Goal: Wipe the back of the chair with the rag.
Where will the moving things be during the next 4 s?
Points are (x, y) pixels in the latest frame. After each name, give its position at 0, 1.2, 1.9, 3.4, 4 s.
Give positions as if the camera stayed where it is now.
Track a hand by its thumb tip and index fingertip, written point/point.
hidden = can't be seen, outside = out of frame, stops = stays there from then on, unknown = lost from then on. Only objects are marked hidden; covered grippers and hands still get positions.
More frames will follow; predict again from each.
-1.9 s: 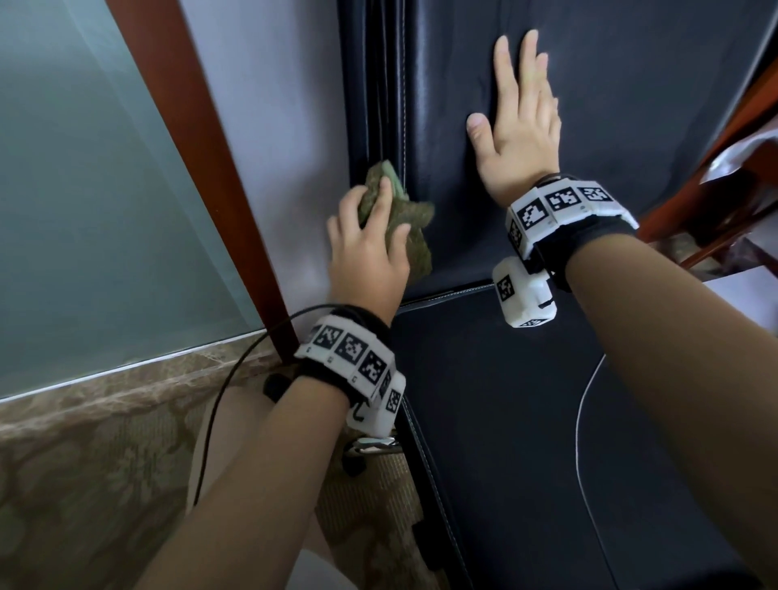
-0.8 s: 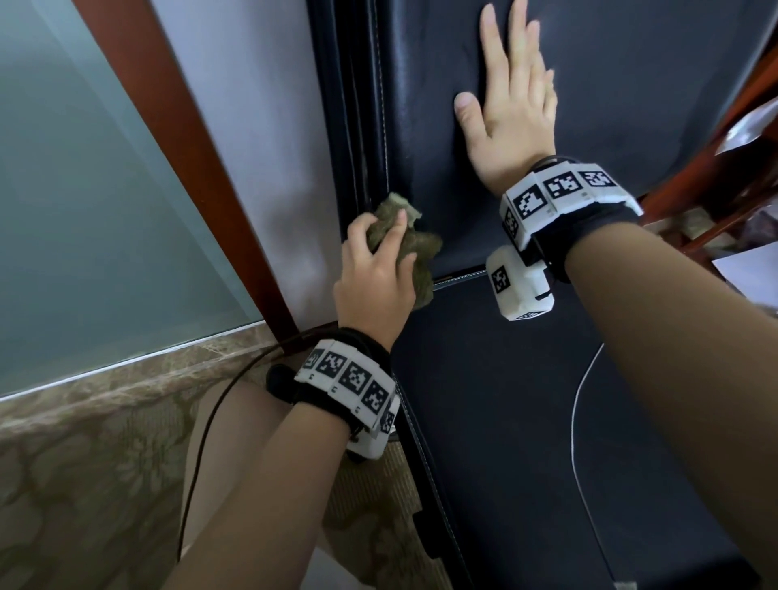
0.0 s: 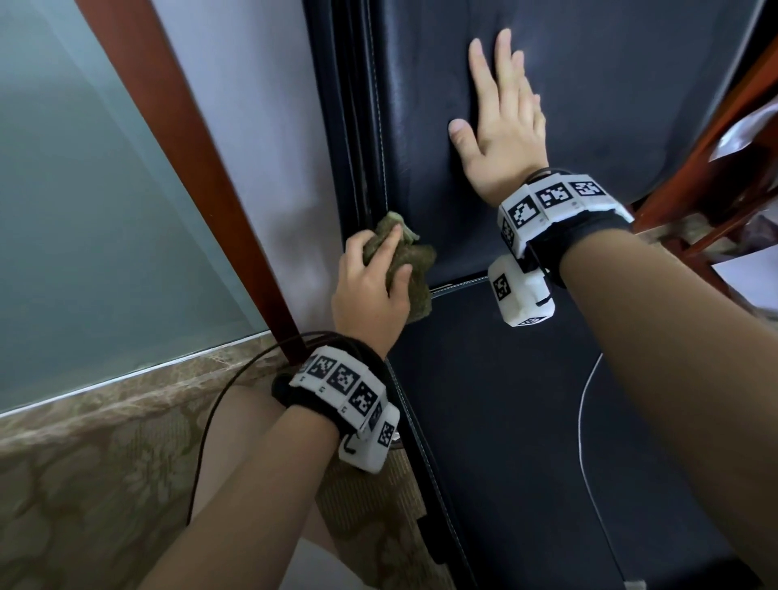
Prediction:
olive green rag: (404, 263) (408, 270) (405, 272) (405, 290) (393, 279)
left hand: (407, 261)/(400, 229) (411, 267)/(397, 238) (409, 271)/(399, 235) (415, 298)/(400, 258) (386, 264)/(363, 240)
right hand: (460, 122)/(479, 44) (459, 121)/(481, 52) (457, 118)/(480, 53) (438, 195)/(469, 129) (437, 195)/(469, 134)

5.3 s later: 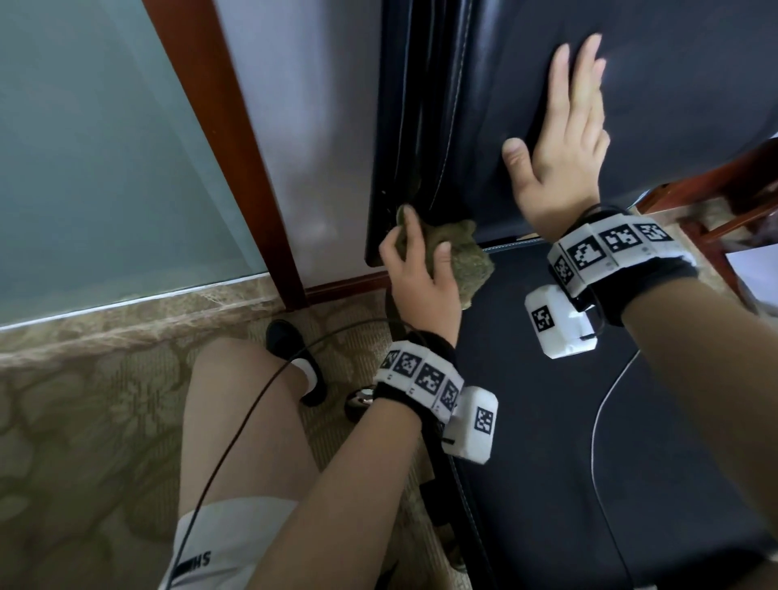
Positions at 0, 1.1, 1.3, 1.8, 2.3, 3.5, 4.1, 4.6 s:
olive green rag: (447, 255) (427, 275) (429, 238) (421, 226) (454, 145) (447, 81) (438, 72) outside
left hand: (441, 234)/(404, 212) (414, 260)/(384, 237) (419, 231)/(376, 202) (415, 226)/(392, 190) (439, 133)/(424, 75) (488, 102)/(431, 30) (459, 105)/(408, 15) outside
right hand: (506, 131)/(562, 64) (509, 126)/(568, 59) (508, 125)/(565, 63) (510, 127)/(566, 54) (514, 132)/(564, 51) (517, 141)/(561, 56) (519, 143)/(568, 48) (517, 144)/(567, 52)

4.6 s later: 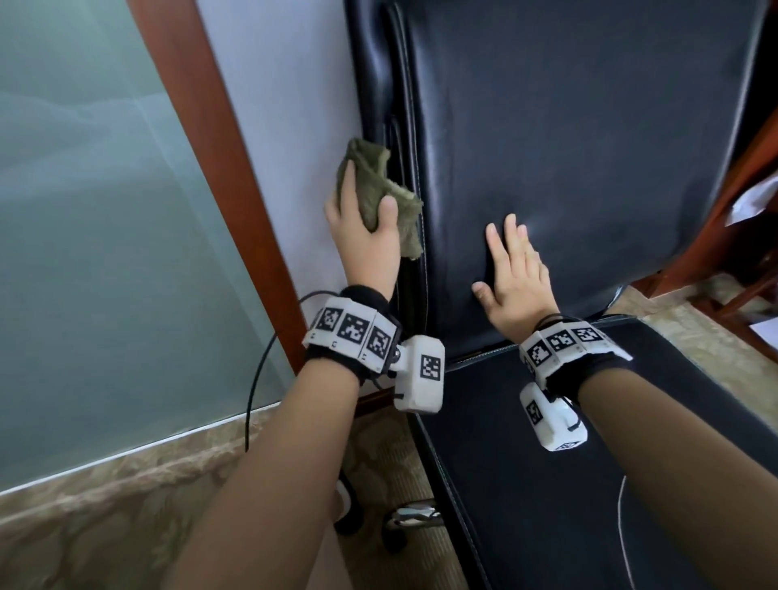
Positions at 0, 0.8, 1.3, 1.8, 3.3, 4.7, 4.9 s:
olive green rag: (382, 195) (365, 129) (382, 244) (392, 167) (366, 140) outside outside
left hand: (388, 200)/(350, 160) (377, 154)/(349, 102) (405, 261)/(385, 227) (412, 191)/(390, 152) (373, 167)/(364, 108) outside outside
right hand: (476, 281)/(493, 224) (476, 284)/(492, 227) (477, 283)/(491, 228) (476, 287)/(491, 230) (475, 283)/(491, 226) outside outside

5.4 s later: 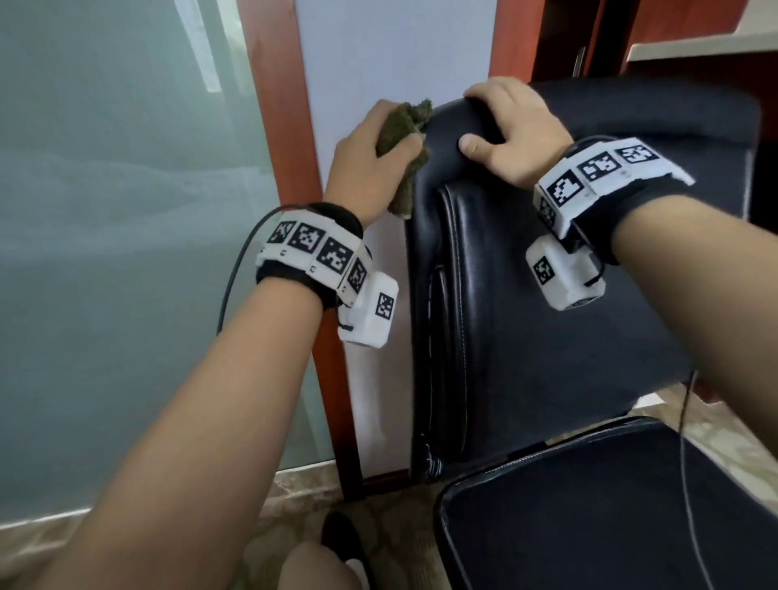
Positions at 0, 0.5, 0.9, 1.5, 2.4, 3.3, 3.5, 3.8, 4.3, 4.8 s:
olive green rag: (404, 146) (360, 173) (377, 180) (383, 145) (379, 161) (387, 263) (383, 187) (393, 230) (390, 203) (392, 289)
black leather office chair: (586, 395) (561, 409) (565, 409) (562, 404) (561, 411) (577, 417) stops
left hand: (416, 135)/(414, 126) (371, 169)/(362, 141) (381, 184)/(372, 132) (402, 165)/(391, 110) (392, 181)/(373, 127) (400, 273)/(380, 233) (393, 200)/(375, 155) (408, 258)/(382, 202) (403, 229)/(374, 169) (400, 303)/(374, 257)
right hand: (464, 141)/(469, 96) (426, 140)/(425, 99) (449, 140)/(434, 98) (446, 146)/(434, 94) (449, 143)/(438, 89) (474, 215)/(467, 168) (473, 215)/(466, 168) (473, 218)/(467, 167) stops

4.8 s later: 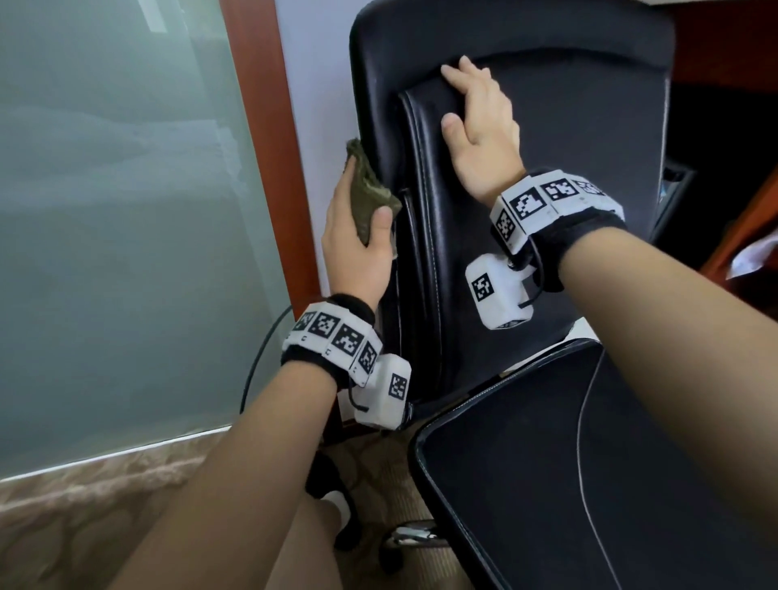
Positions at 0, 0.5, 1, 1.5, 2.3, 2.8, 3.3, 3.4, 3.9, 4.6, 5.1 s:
olive green rag: (371, 195) (369, 172) (379, 253) (381, 294) (378, 248) (382, 314) (375, 258) (379, 255) (381, 316) (382, 334) (376, 310)
left hand: (380, 206)/(351, 163) (372, 182)/(339, 135) (385, 260)/(354, 221) (388, 300)/(362, 267) (378, 253)/(351, 223) (384, 318)/(364, 290) (377, 263)/(349, 234) (379, 260)/(354, 232) (385, 318)/(368, 289) (388, 335)/(372, 310) (377, 314)/(362, 292)
right hand: (450, 121)/(444, 68) (453, 121)/(447, 66) (428, 167)/(450, 121) (445, 209)/(456, 166) (447, 246)/(457, 201) (443, 246)/(455, 205) (447, 249)/(460, 205) (446, 249)/(460, 207) (450, 251)/(463, 210) stops

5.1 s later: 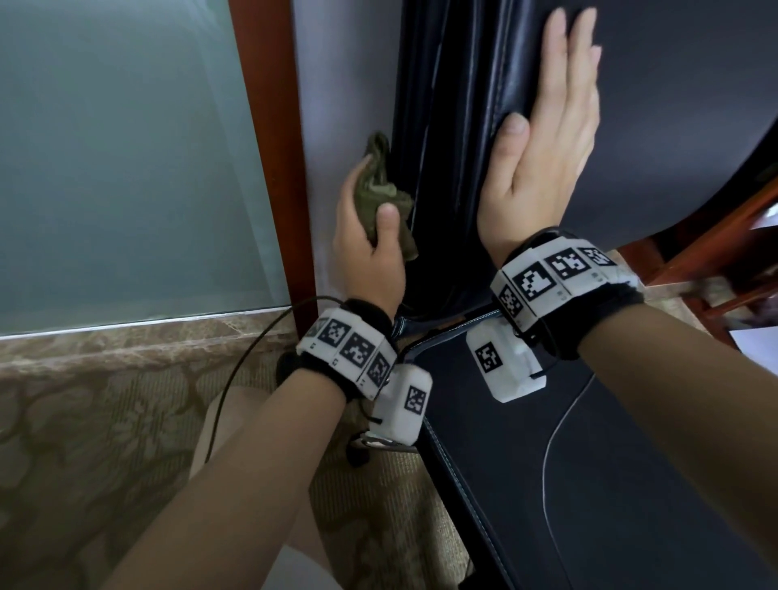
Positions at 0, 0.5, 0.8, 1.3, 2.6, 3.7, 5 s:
olive green rag: (383, 195) (375, 270) (369, 239) (365, 287) (385, 314) (369, 309) (355, 297)
left hand: (384, 200)/(365, 165) (373, 271)/(364, 242) (365, 239)/(352, 215) (356, 284)/(351, 269) (355, 298)/(373, 299) (388, 300)/(356, 298) (352, 303)/(322, 291)
right hand: (533, 105)/(559, 36) (532, 102)/(558, 34) (535, 103)/(557, 38) (530, 101)/(555, 35) (497, 224)/(533, 168) (482, 257)/(523, 177) (490, 286)/(512, 217)

